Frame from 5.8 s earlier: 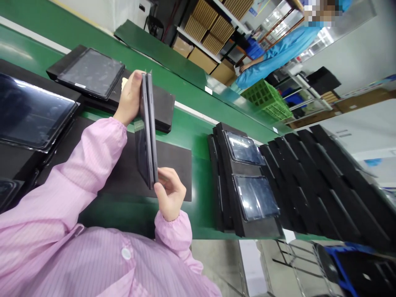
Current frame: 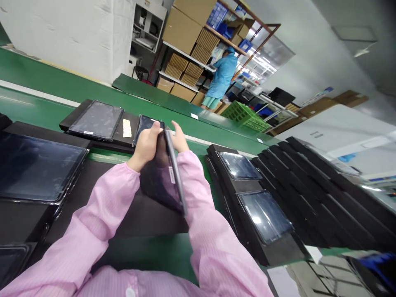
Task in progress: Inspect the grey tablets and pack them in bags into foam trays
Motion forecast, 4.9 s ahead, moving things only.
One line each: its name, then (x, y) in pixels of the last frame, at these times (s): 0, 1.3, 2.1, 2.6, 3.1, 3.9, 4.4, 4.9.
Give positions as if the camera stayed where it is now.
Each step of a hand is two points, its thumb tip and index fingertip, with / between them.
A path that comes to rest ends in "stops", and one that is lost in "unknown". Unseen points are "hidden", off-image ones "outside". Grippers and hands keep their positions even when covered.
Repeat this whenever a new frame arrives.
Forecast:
grey tablet: (166, 172) (182, 182) (171, 194) (154, 178) (154, 176) (158, 193) (155, 202) (153, 204)
left hand: (160, 119)/(159, 144) (180, 131)/(168, 153) (143, 113)/(150, 132) (159, 132)/(161, 128) (157, 133)/(164, 125) (177, 163)/(175, 141) (181, 172)/(181, 152) (174, 174)/(181, 156)

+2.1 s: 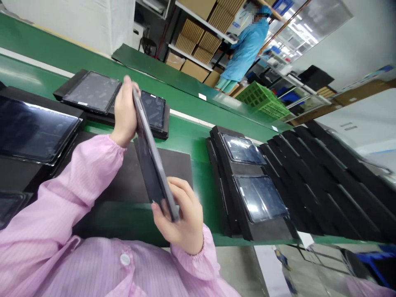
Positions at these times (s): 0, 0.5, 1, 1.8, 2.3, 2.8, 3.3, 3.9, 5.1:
grey tablet: (152, 157) (138, 143) (139, 141) (138, 155) (134, 163) (132, 164) (127, 164) (139, 140) (134, 152)
clear plastic film: hidden hidden hidden hidden hidden hidden hidden (138, 137) (54, 170)
left hand: (125, 67)/(136, 95) (139, 87)/(148, 90) (140, 92)/(152, 87) (154, 119)/(161, 103) (158, 129)/(164, 113) (151, 133)/(163, 117) (145, 133)/(155, 118) (121, 176)/(124, 159) (118, 184)/(119, 178)
right hand: (155, 202)/(153, 181) (139, 162)/(139, 152) (140, 158)/(139, 155) (135, 172)/(142, 141) (131, 180)/(144, 139) (130, 181)/(143, 139) (148, 148)/(152, 134) (158, 146)/(159, 146) (82, 218)/(88, 219)

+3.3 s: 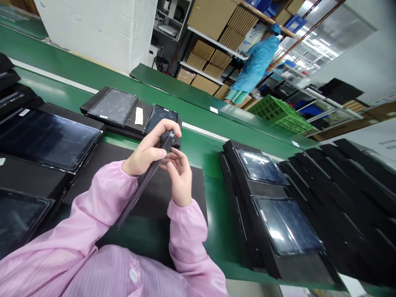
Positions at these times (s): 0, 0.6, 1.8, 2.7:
grey tablet: (145, 180) (154, 154) (148, 165) (194, 190)
clear plastic film: hidden (153, 151) (79, 181) hidden
left hand: (166, 153)/(176, 139) (136, 190)/(138, 172) (131, 197)/(132, 191) (128, 190)/(128, 175)
right hand: (165, 164)/(168, 150) (173, 161)/(173, 161) (101, 233)/(106, 235) (186, 219)/(188, 217)

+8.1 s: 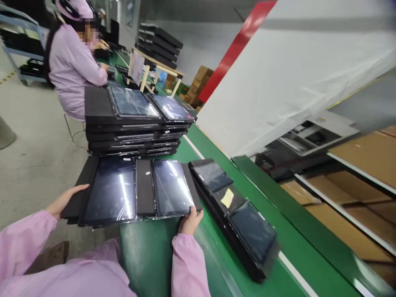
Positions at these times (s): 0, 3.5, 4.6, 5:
black foam tray: (144, 190) (177, 256) (179, 253) (189, 249)
grey tablet: (172, 188) (165, 209) (170, 208) (170, 208)
grey tablet: (113, 190) outside (213, 270) (213, 270)
clear plastic film: (172, 188) (160, 200) (161, 226) (147, 256)

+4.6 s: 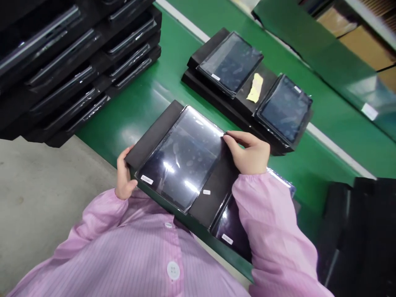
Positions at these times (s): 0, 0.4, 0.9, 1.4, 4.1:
black foam tray: (213, 183) (223, 175) (222, 178) (214, 187) (214, 187)
grey tablet: (238, 223) (238, 223) (238, 223) (239, 205) (254, 196)
clear plastic film: (181, 158) (182, 197) (188, 212) (169, 149) (170, 137)
left hand: (137, 179)/(129, 149) (146, 179)/(129, 150) (146, 174)/(131, 149) unknown
right hand: (225, 136)/(224, 134) (222, 213)/(225, 220) (281, 207)/(282, 211) (293, 186)/(288, 178) (321, 268)/(314, 240)

